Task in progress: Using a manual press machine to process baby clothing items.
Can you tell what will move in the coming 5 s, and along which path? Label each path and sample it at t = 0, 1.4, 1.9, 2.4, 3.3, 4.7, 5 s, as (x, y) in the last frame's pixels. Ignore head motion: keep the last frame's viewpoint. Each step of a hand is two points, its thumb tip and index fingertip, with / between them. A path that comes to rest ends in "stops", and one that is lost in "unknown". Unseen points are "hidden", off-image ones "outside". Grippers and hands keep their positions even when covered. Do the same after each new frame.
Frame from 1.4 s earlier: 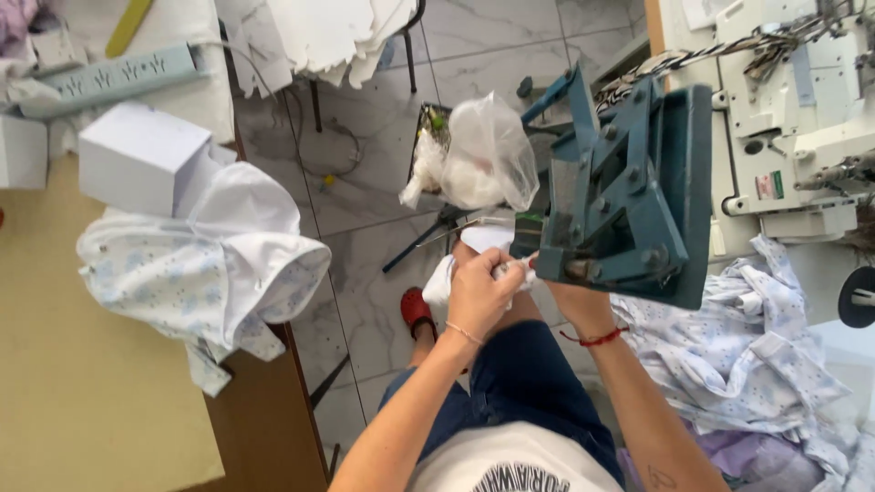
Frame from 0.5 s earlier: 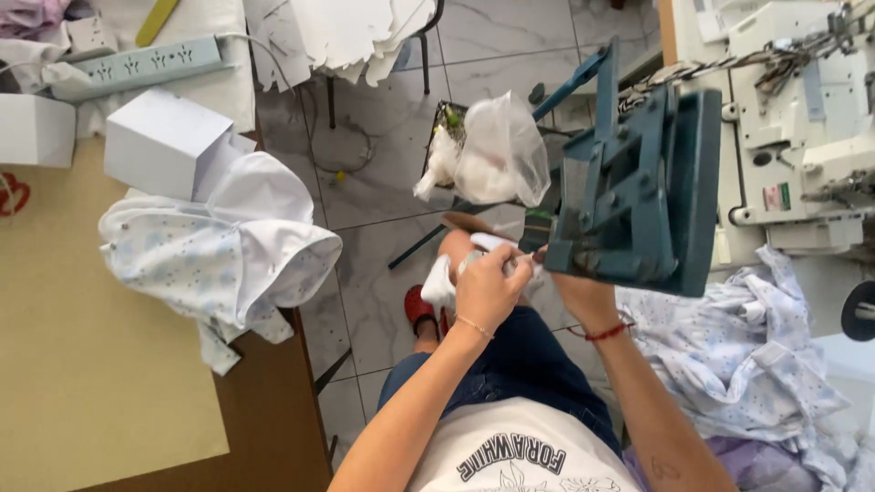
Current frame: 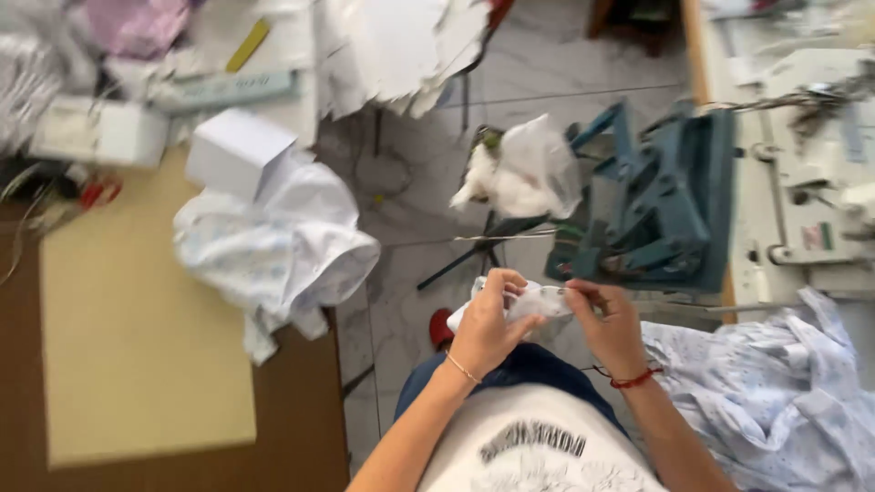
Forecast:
white baby bib with blue print: (526, 301) (286, 216) stops
white baby onesie with blue print: (759, 390) (759, 390) (759, 390) (759, 390) (810, 448) outside outside
left hand: (537, 318)/(519, 284) (515, 397)/(523, 389) (660, 442)/(663, 435) (722, 444)/(725, 440) (767, 464)/(767, 463) (761, 443)/(758, 436) (764, 447)/(761, 442)
right hand: (569, 291)/(572, 281) (526, 388)/(513, 374) (703, 433)/(688, 411) (808, 469)/(810, 452) outside outside outside

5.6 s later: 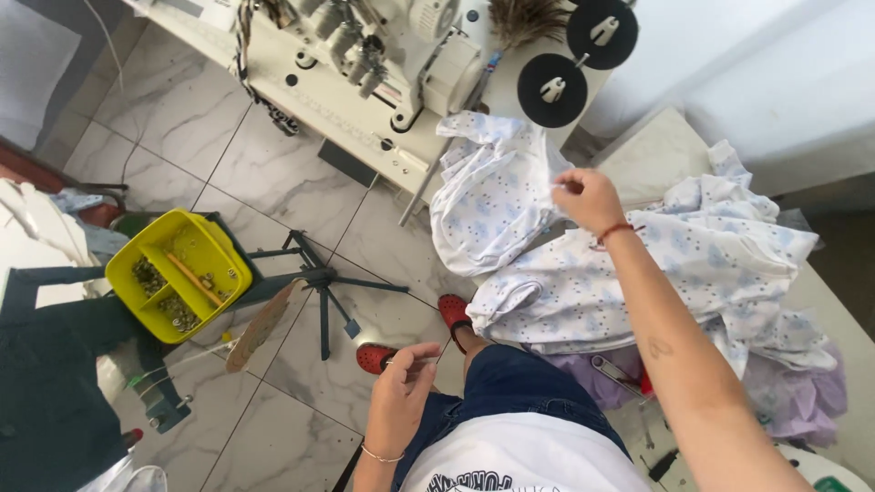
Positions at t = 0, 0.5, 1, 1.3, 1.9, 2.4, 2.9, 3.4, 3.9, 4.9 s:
white baby bib with blue print: (495, 194) (371, 346) outside outside outside outside outside outside outside outside
left hand: (430, 365)/(436, 349) (374, 359)/(389, 316) outside (269, 468)/(273, 458) outside outside outside (182, 488)/(172, 476) outside outside
right hand: (556, 191)/(553, 188) (444, 349)/(430, 356) (341, 473)/(374, 473) (301, 441)/(345, 439) (233, 441)/(237, 408) (243, 448)/(253, 426) (270, 421)/(286, 419) (182, 434)/(194, 433) (155, 473)/(160, 454) (158, 261)/(176, 257)

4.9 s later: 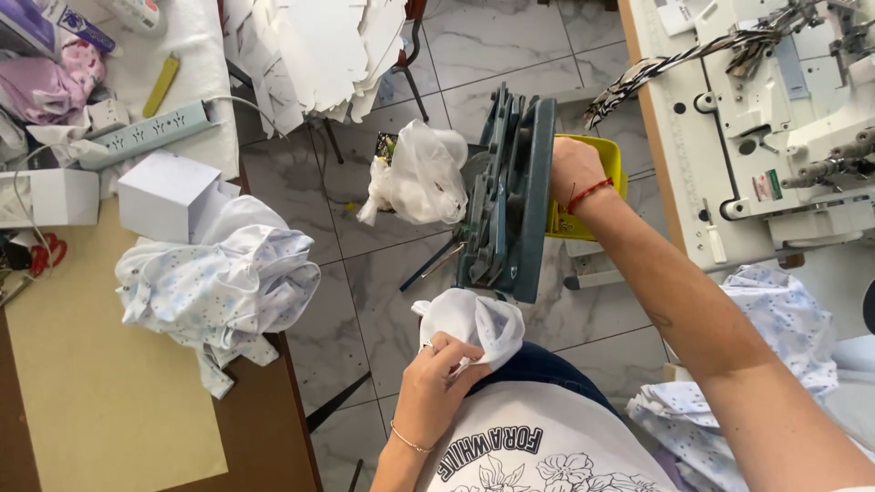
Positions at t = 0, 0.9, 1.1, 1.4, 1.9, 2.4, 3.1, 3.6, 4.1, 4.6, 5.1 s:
white baby bib with blue print: (472, 325) (475, 321) (478, 323) (483, 319) (477, 320) (475, 322) (468, 322) (469, 321) (489, 320) (482, 319) (488, 327)
left hand: (486, 366)/(478, 361) (492, 365)/(486, 358) (495, 364)/(489, 358) (496, 365)/(490, 358) (492, 365)/(486, 358) (488, 366)/(483, 359) (487, 363)/(483, 356) (485, 362)/(485, 351) (484, 362)/(496, 350) (483, 358)/(486, 344) (495, 368)/(498, 352)
right hand: (540, 158)/(547, 165) (494, 238)/(469, 249) (509, 249)/(504, 253) (568, 219)/(565, 218) (572, 218)/(575, 217) (574, 216)/(569, 210) (472, 255)/(470, 250) (502, 277)/(497, 290) (525, 316)/(524, 318) (579, 306)/(573, 305) (588, 311)/(572, 332)

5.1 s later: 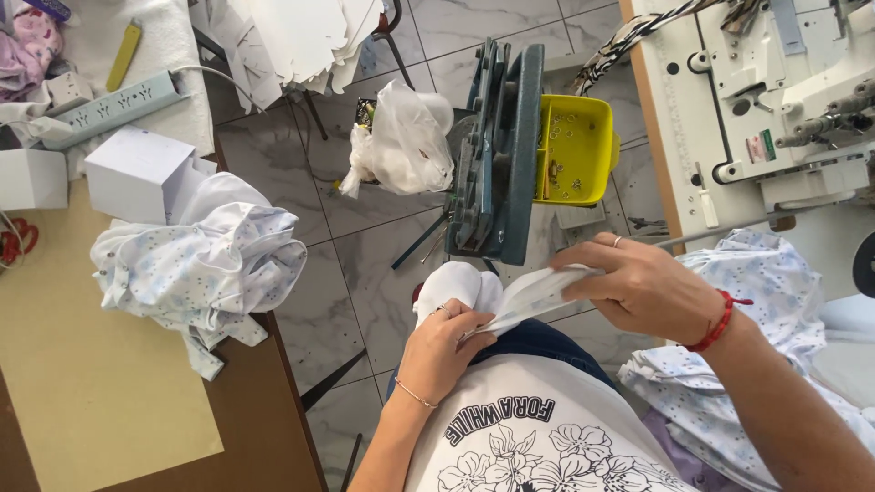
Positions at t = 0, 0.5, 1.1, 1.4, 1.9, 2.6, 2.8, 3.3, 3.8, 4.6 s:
left hand: (489, 339)/(492, 322) (493, 339)/(500, 319) (498, 340)/(497, 323) (492, 338)/(493, 319) (492, 341)/(469, 317) (499, 334)/(481, 313) (493, 330)/(486, 319) (490, 332)/(490, 320) (518, 332)/(510, 321) (511, 315)/(511, 312)
right hand: (583, 276)/(567, 298) (551, 331)/(534, 313) (512, 307)/(512, 295) (533, 298)/(541, 273) (568, 271)/(571, 268) (582, 247)/(586, 245) (583, 250)/(588, 250) (575, 273)/(576, 256) (530, 308)/(524, 297) (531, 313)/(527, 303)

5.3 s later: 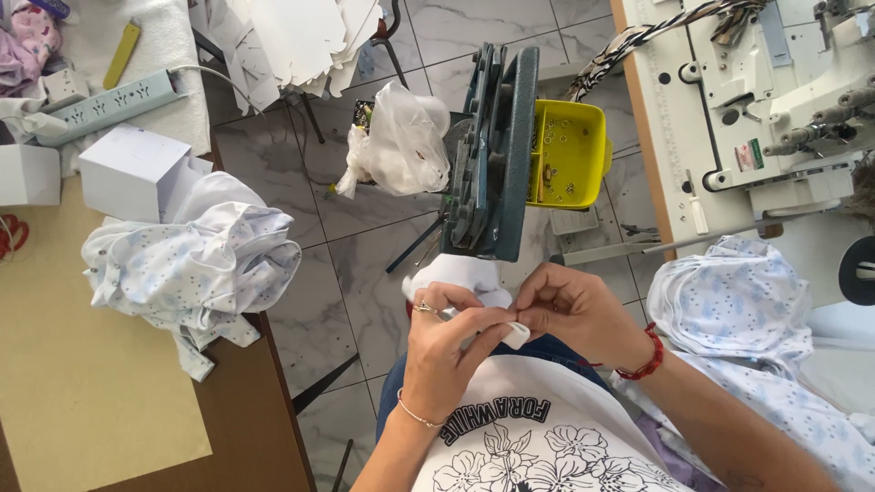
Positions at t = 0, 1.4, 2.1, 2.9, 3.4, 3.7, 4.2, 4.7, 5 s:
white baby bib with blue print: (465, 280) (413, 238) (425, 253) (391, 235) (409, 227) (431, 262) (426, 272) (428, 259) (429, 274)
left hand: (505, 322)/(507, 313) (445, 250)/(444, 254) (441, 244)/(438, 249) (437, 248)/(435, 251) (442, 253)/(441, 254) (443, 273)/(446, 269) (484, 290)/(485, 287) (479, 288)/(470, 297) (482, 287)/(481, 285)
right hand: (518, 316)/(521, 308) (496, 268)/(482, 260) (517, 273)/(509, 264) (476, 242)/(471, 229) (481, 252)/(479, 234) (489, 267)/(484, 244) (511, 263)/(506, 255) (527, 137)/(531, 140) (525, 134)/(529, 137)

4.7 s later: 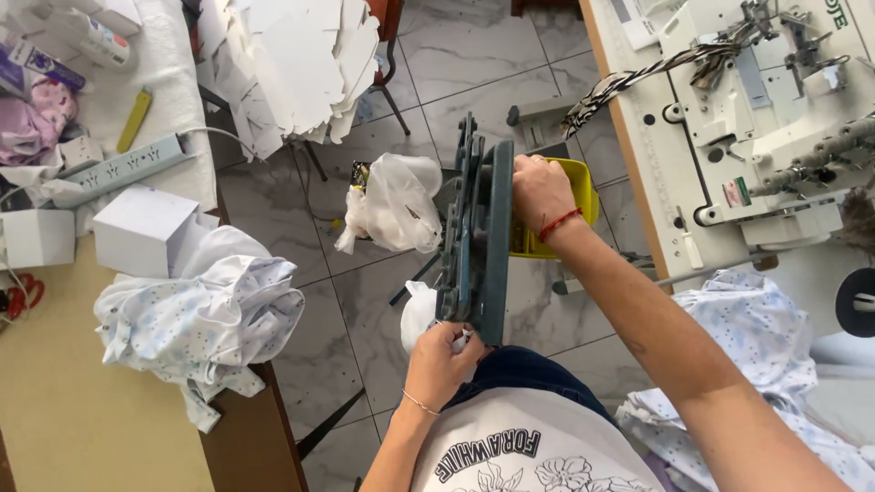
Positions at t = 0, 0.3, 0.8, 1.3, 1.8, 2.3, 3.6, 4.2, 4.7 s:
white baby bib with blue print: (421, 312) (423, 327) (416, 337) (418, 341) (417, 339) (421, 332) stops
left hand: (472, 338)/(464, 348) (475, 338)/(474, 335) (478, 350)/(476, 347) (474, 358)/(474, 352) (474, 353)/(473, 346) (471, 347)/(472, 341) (472, 346)/(471, 348) (474, 345)/(475, 343) (466, 348)/(469, 347)
right hand: (513, 185)/(517, 187) (512, 180)/(515, 184) (505, 195)/(511, 199) (505, 198)/(511, 205) (510, 218)/(515, 226) (468, 300)/(473, 310) (488, 294)/(487, 301) (538, 210)/(538, 211) (539, 208)/(545, 204)

